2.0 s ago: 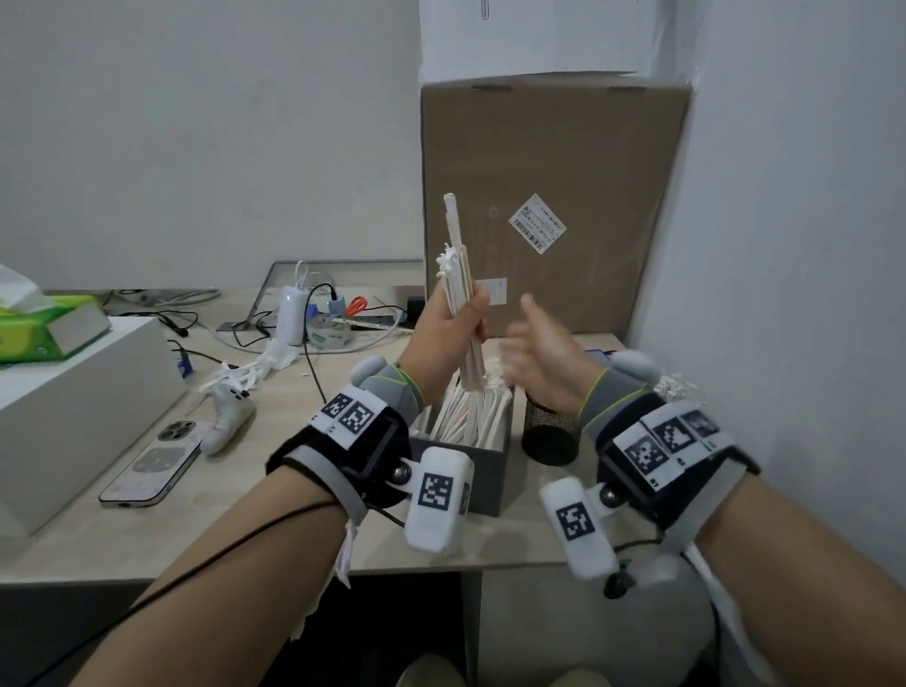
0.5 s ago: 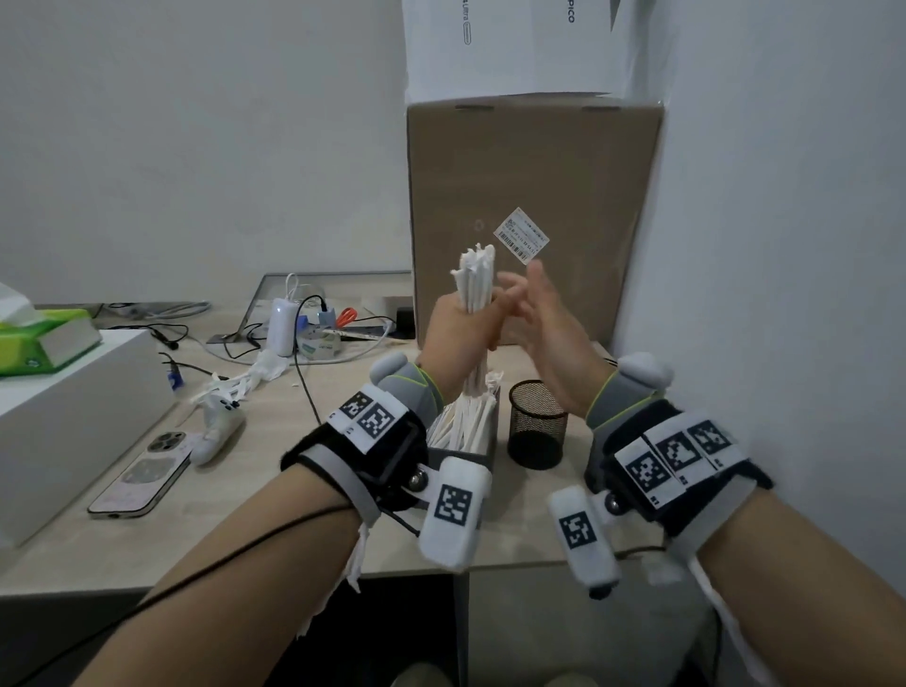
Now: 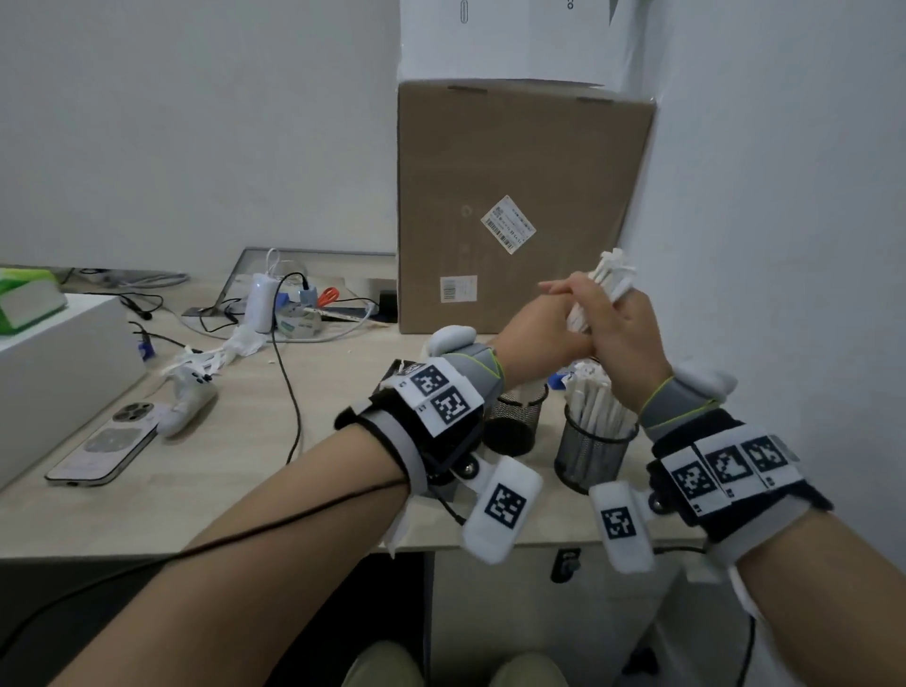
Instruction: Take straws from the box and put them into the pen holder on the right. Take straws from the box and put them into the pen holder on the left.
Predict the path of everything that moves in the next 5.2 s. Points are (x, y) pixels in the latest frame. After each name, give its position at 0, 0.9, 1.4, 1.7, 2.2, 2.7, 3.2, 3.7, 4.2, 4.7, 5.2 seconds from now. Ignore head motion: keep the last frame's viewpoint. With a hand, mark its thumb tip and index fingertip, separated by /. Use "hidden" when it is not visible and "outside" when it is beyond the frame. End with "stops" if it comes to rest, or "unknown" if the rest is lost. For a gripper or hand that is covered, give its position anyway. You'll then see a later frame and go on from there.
dark gray straw box: (396, 377) (396, 377) (396, 377) (396, 377) (396, 377) (396, 377) (393, 449) (403, 451) (398, 459) stops
bundle of white wrapped straws: (595, 300) (635, 376) (608, 388) (612, 391) (602, 399) hidden hidden hidden hidden hidden hidden
left hand: (594, 330)/(600, 325) (577, 405)/(569, 396) (591, 415)/(576, 386) (597, 404)/(591, 393) (588, 400)/(601, 380) (452, 358)/(467, 335) (398, 403)/(402, 386) (432, 417)/(410, 400) (421, 414)/(409, 409) (419, 419)/(416, 410) (426, 436)/(414, 410)
right hand: (575, 275)/(550, 297) (641, 323)/(608, 339) (583, 392)/(617, 360) (599, 396)/(602, 371) (585, 386)/(594, 355) (550, 357)/(550, 355) (466, 406)/(466, 425) (458, 412)/(473, 399) (457, 416)/(469, 402) (459, 416)/(468, 399) (456, 417)/(469, 394)

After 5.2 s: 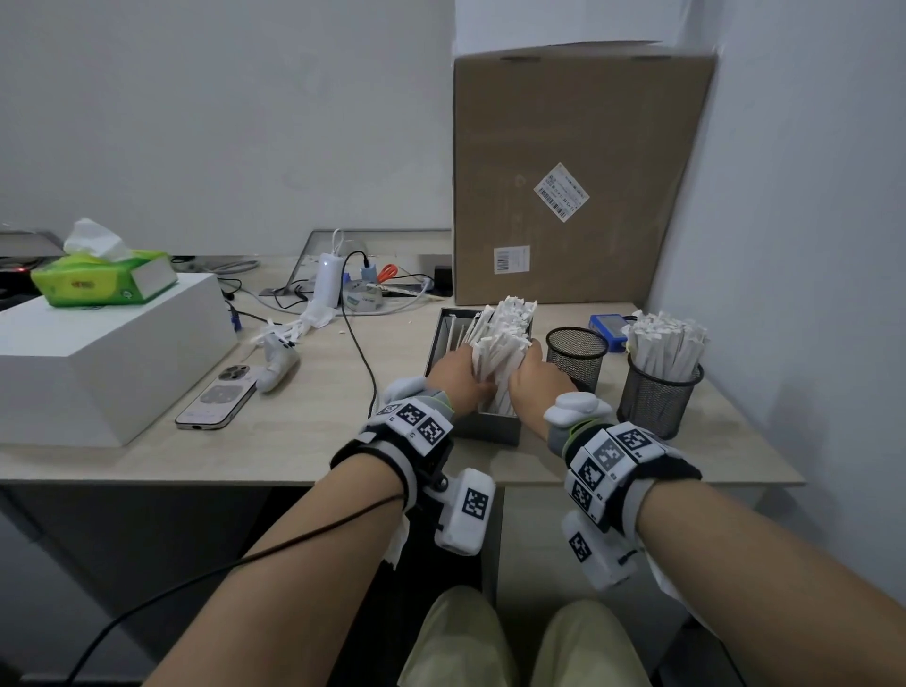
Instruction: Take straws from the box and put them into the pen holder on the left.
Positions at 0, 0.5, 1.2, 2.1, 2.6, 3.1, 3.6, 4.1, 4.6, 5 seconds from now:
dark gray straw box: (483, 392) (483, 391) (480, 388) (485, 391) (485, 393) (481, 399) (465, 367) stops
bundle of white wrapped straws: hidden hidden hidden (473, 348) (465, 344) (448, 321) (449, 248) (518, 269) (578, 275) (629, 280)
left hand: (494, 385)/(482, 363) (489, 362)/(485, 350) (508, 377)/(512, 343) (482, 352)/(481, 333) (479, 338)/(482, 337) (458, 309)/(467, 316) (457, 222)/(457, 220) (556, 260)/(553, 261) (581, 306)/(585, 294) (626, 293)/(628, 292)
right hand: (523, 365)/(534, 346) (523, 367)/(531, 351) (519, 363)/(528, 356) (523, 363)/(529, 358) (522, 364)/(528, 359) (521, 370)/(520, 378) (560, 294)/(544, 304) (563, 285)/(503, 308) (536, 240)/(523, 276) (612, 250)/(604, 250)

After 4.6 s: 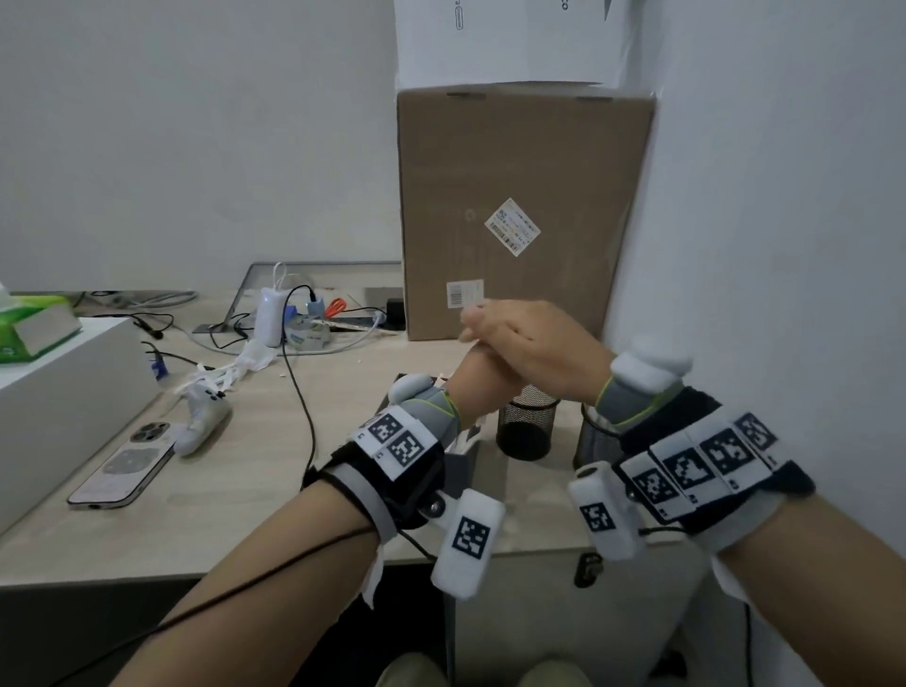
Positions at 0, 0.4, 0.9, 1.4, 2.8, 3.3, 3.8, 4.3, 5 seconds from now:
dark gray straw box: (459, 456) (459, 456) (459, 456) (459, 456) (459, 456) (459, 456) (459, 456) (459, 456) (422, 455)
black mesh pen holder: (599, 439) (599, 439) (599, 439) (599, 439) (599, 439) (619, 447) (611, 423) (596, 414) (596, 414)
black mesh pen holder: (527, 421) (527, 421) (527, 421) (527, 421) (527, 421) (542, 416) (553, 443) stops
bundle of white wrapped straws: (523, 331) (577, 337) (665, 358) (664, 380) (629, 400) hidden hidden hidden hidden
left hand: (529, 363)/(534, 348) (575, 349)/(578, 344) (704, 374)/(677, 371) (596, 390)/(598, 379) (616, 395)/(587, 359) (549, 406)/(549, 413) (578, 437)/(546, 439) (500, 363)/(513, 367) (471, 462)/(464, 438)
right hand: (473, 305)/(464, 336) (553, 318)/(548, 309) (668, 291)/(698, 333) (680, 306)/(709, 333) (627, 365)/(635, 323) (603, 441)/(647, 374) (598, 409)/(641, 356) (599, 358)/(619, 338) (466, 426)/(471, 445)

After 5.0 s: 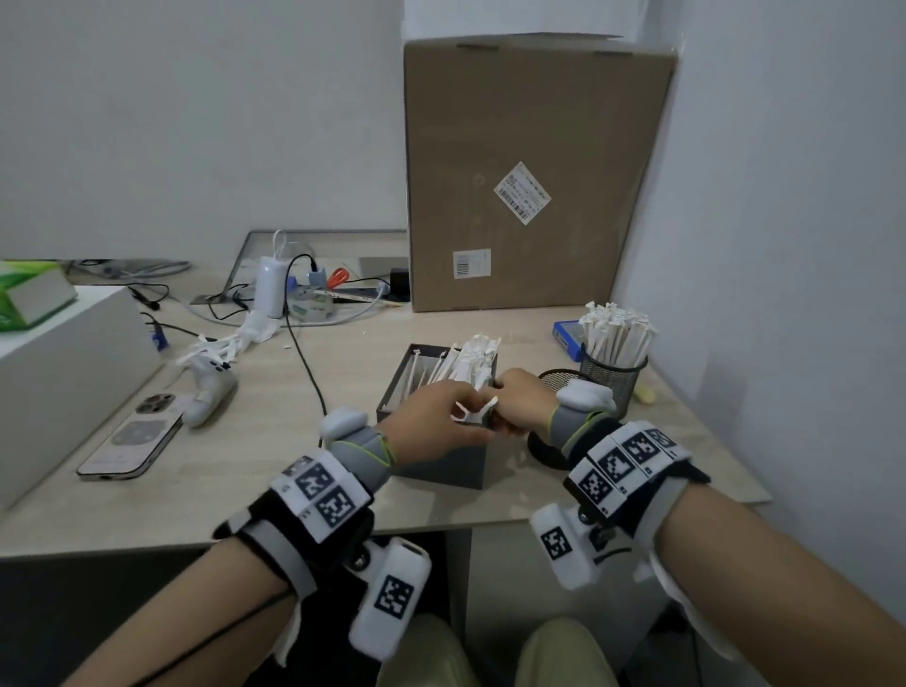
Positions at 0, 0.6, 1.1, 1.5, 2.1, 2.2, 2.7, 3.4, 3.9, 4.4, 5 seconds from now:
dark gray straw box: (439, 425) (443, 424) (455, 403) (454, 405) (455, 408) (454, 408) (452, 405) (451, 407) stops
bundle of white wrapped straws: hidden hidden hidden hidden (440, 376) (440, 377) (434, 373) (425, 373) (403, 351) (384, 326) (404, 325)
left hand: (490, 431)/(482, 408) (455, 390)/(437, 376) (469, 400)/(432, 375) (460, 384)/(433, 376) (458, 371)/(446, 362) (462, 371)/(451, 367) (459, 356)/(441, 360) (438, 348)/(445, 373) (405, 302)/(422, 327) (386, 271)/(402, 294) (413, 272)/(435, 292)
right hand: (482, 395)/(487, 414) (483, 396)/(488, 416) (480, 390)/(490, 392) (480, 392)/(488, 388) (480, 393)/(487, 389) (480, 394)/(488, 388) (480, 386)/(487, 385) (480, 388)/(486, 387) (482, 378)/(488, 385) (486, 345)/(494, 332) (425, 318)/(419, 339)

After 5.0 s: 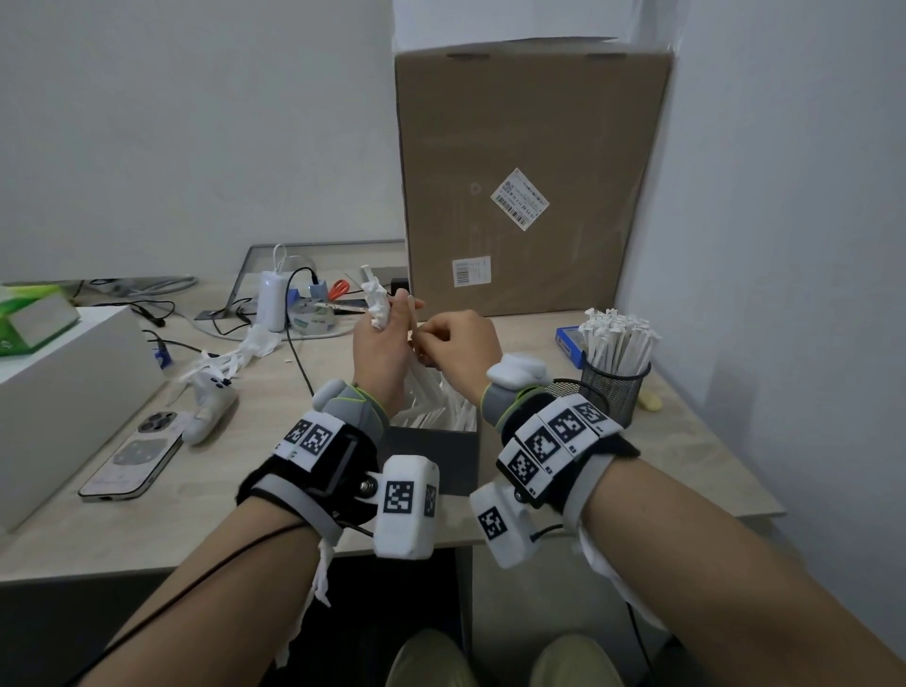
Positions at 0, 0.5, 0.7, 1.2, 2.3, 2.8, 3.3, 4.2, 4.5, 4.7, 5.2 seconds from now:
dark gray straw box: (436, 432) (436, 432) (436, 432) (436, 432) (436, 432) (436, 432) (436, 432) (418, 432) (421, 434) (424, 434) (429, 432)
bundle of white wrapped straws: (396, 340) (397, 339) (372, 294) (452, 303) (551, 327) (563, 385) stops
bundle of white wrapped straws: hidden hidden hidden hidden hidden hidden hidden (448, 391) (435, 379) (426, 378) (406, 372)
left hand: (403, 286)/(426, 306) (404, 284)/(424, 304) (369, 248)/(384, 272) (486, 268)/(481, 310) (575, 264)/(570, 295) (614, 352)/(546, 309) (422, 351)/(433, 342) (449, 423)/(436, 408) (440, 394)/(429, 413) (431, 377)/(428, 405) (423, 364)/(425, 372)
right hand: (417, 332)/(412, 354) (432, 333)/(422, 332) (473, 318)/(463, 321) (508, 314)/(441, 341) (580, 415)/(603, 402) (567, 438)/(596, 381) (571, 416)/(613, 368) (469, 403)/(478, 405) stops

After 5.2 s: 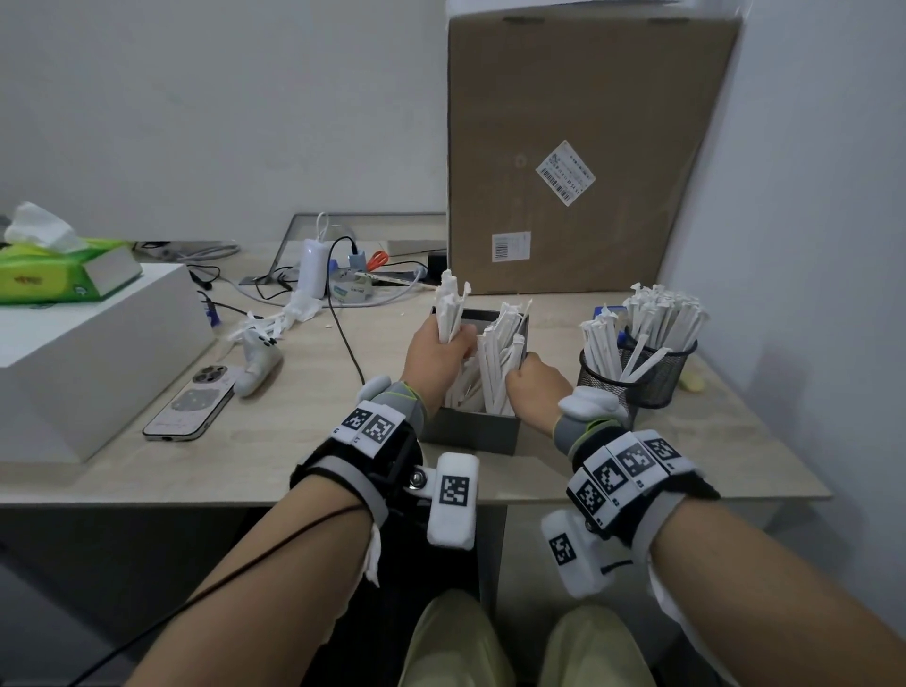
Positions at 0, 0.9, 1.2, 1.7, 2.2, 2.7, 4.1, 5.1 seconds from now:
bundle of white wrapped straws: (452, 334) (421, 303) (419, 293) (412, 265) (457, 294) (432, 253) (572, 264) (690, 319)
single white wrapped straw: hidden (479, 344) (475, 344) (502, 265) hidden hidden hidden hidden
left hand: (469, 328)/(470, 336) (431, 267)/(446, 286) (431, 258)/(438, 280) (432, 228)/(439, 251) (473, 263)/(490, 277) (425, 208)/(443, 231) (597, 280)/(599, 293) (725, 326)/(701, 295)
right hand: (517, 369)/(522, 374) (511, 345)/(530, 319) (484, 348)/(469, 337) (503, 271)/(494, 268) (474, 300)/(460, 280) (533, 281)/(497, 299) (594, 217)/(577, 196) (723, 256)/(724, 275)

